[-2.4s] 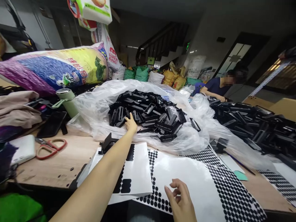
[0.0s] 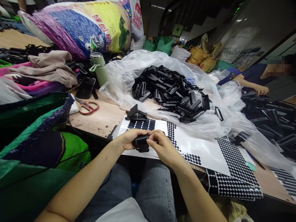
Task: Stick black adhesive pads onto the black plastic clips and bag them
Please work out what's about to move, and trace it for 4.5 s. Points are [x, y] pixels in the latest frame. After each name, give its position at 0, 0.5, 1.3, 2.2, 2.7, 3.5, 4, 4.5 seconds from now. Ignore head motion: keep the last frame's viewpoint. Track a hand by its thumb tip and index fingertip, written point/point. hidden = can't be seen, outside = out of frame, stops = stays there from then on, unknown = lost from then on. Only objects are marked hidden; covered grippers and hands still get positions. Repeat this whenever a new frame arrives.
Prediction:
black plastic clip: [142, 141] [143, 143] [148, 145] [156, 140] [153, 139] [151, 134] [145, 129] [149, 126]
black plastic clip: hidden hidden hidden [165, 140] [162, 135] [158, 127] [151, 122] [152, 122]
left hand: [148, 132]/[153, 134] [149, 136]/[155, 135] [151, 137]/[157, 136] [154, 135]/[158, 133] [155, 135]/[159, 133] [150, 131]/[153, 126] [144, 124]/[145, 123] [143, 122]/[145, 120]
right hand: [150, 139]/[151, 144] [149, 141]/[150, 145] [152, 142]/[152, 146] [189, 150]/[189, 153] [163, 139]/[161, 143] [152, 146]/[149, 148] [161, 131]/[160, 134] [163, 131]/[161, 133]

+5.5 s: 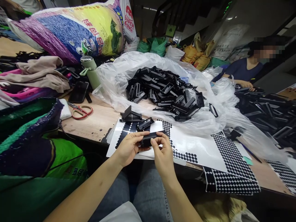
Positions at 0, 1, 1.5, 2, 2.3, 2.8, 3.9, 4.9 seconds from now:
black plastic clip: [149, 139] [153, 140] [153, 142] [152, 142] [154, 139] [154, 131] [139, 143] [149, 147]
black plastic clip: [145, 124] [145, 124] [145, 124] [145, 124] [145, 124] [145, 124] [147, 123] [149, 142]
oblong black adhesive pad: hidden hidden hidden hidden hidden hidden [164, 136] [152, 142]
left hand: [144, 137]/[150, 132] [149, 137]/[150, 133] [149, 138]/[153, 135] [149, 138]/[153, 135] [149, 136]/[151, 133] [150, 132]/[153, 129] [147, 126]/[146, 127] [150, 137]/[150, 141]
right hand: [154, 139]/[153, 143] [177, 144]/[178, 145] [169, 142]/[168, 144] [163, 141]/[161, 144] [160, 140]/[160, 143] [155, 138]/[155, 139] [170, 136]/[169, 137] [155, 143]/[154, 149]

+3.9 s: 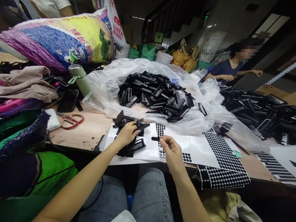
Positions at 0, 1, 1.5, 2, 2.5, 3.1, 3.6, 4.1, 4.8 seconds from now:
black plastic clip: [133, 147] [142, 151] [142, 152] [148, 153] [149, 154] [145, 151] [100, 150] hidden hidden
black plastic clip: [140, 126] [141, 146] [141, 147] [142, 146] [143, 147] [140, 145] hidden hidden hidden
oblong black adhesive pad: [155, 139] [144, 145] hidden hidden hidden hidden hidden hidden hidden
left hand: [140, 130]/[139, 131] [142, 141]/[143, 145] [143, 142]/[143, 146] [138, 141]/[138, 146] [140, 143]/[142, 147] [135, 139]/[137, 145] unknown
right hand: [161, 138]/[161, 139] [147, 146]/[146, 152] [146, 147]/[146, 153] [167, 139]/[167, 140] [158, 143]/[157, 146] [151, 140]/[152, 139] [100, 156]/[94, 153] [68, 149]/[70, 146] [175, 141]/[173, 144]

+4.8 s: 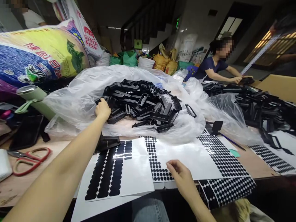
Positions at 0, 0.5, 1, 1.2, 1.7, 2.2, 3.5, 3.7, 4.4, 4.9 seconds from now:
black plastic clip: hidden hidden [120, 174] [119, 173] [117, 191] [122, 191] [116, 193] [113, 194] [115, 206] [116, 208]
black plastic clip: hidden [141, 152] [133, 152] stops
oblong black adhesive pad: hidden hidden hidden hidden hidden hidden hidden [123, 171] [129, 199] [129, 201]
left hand: [110, 107]/[104, 101] [130, 160]/[133, 148] [103, 166]/[100, 155] [112, 177]/[113, 165] [118, 175]/[124, 173] [121, 179]/[125, 176] [111, 185]/[115, 181] [109, 186]/[114, 182] [112, 196]/[117, 192] [112, 196]/[118, 192]

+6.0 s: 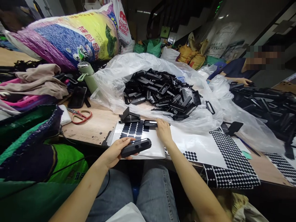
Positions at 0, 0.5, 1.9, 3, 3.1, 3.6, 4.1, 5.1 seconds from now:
black plastic clip: [136, 147] [138, 145] [139, 142] [140, 142] [140, 142] [142, 142] [140, 141] [142, 145]
black plastic clip: [152, 125] [143, 138] [144, 137] [143, 136] [143, 136] [144, 136] [147, 135] [150, 137]
left hand: [132, 139]/[135, 139] [135, 139]/[137, 137] [142, 146]/[141, 138] [142, 146]/[141, 137] [142, 146]/[141, 137] [142, 146]/[141, 138] [145, 148]/[143, 136] [150, 151]/[148, 141]
right hand: [157, 128]/[155, 123] [143, 136]/[142, 137] [148, 141]/[147, 144] [150, 130]/[149, 130] [149, 129]/[148, 130] [154, 126]/[154, 128] [148, 141]/[151, 137] [149, 147]/[153, 143]

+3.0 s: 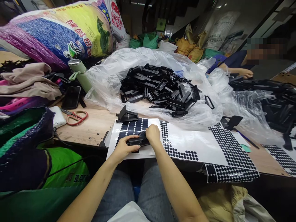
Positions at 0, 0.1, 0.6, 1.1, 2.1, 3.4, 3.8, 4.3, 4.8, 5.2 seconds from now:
black plastic clip: [141, 135] [141, 135] [142, 135] [144, 134] [148, 136] hidden hidden hidden hidden hidden
black plastic clip: hidden hidden hidden hidden hidden hidden [123, 109] [144, 131] [144, 138] [144, 142]
left hand: [141, 146]/[139, 136] [140, 146]/[139, 136] [140, 146]/[139, 137] [142, 147]/[141, 135] [148, 151]/[146, 140] [132, 95]/[128, 93] [132, 91]/[130, 93] [137, 128]/[139, 126] [139, 135]/[141, 132] [141, 137]/[143, 135]
right hand: [148, 128]/[148, 128] [147, 127]/[147, 128] [152, 125]/[152, 127] [145, 141]/[149, 136] [147, 146]/[151, 143] [167, 143]/[169, 144] [170, 122]/[170, 123] [169, 122]/[167, 123] [154, 134]/[154, 139] [153, 138]/[152, 142]

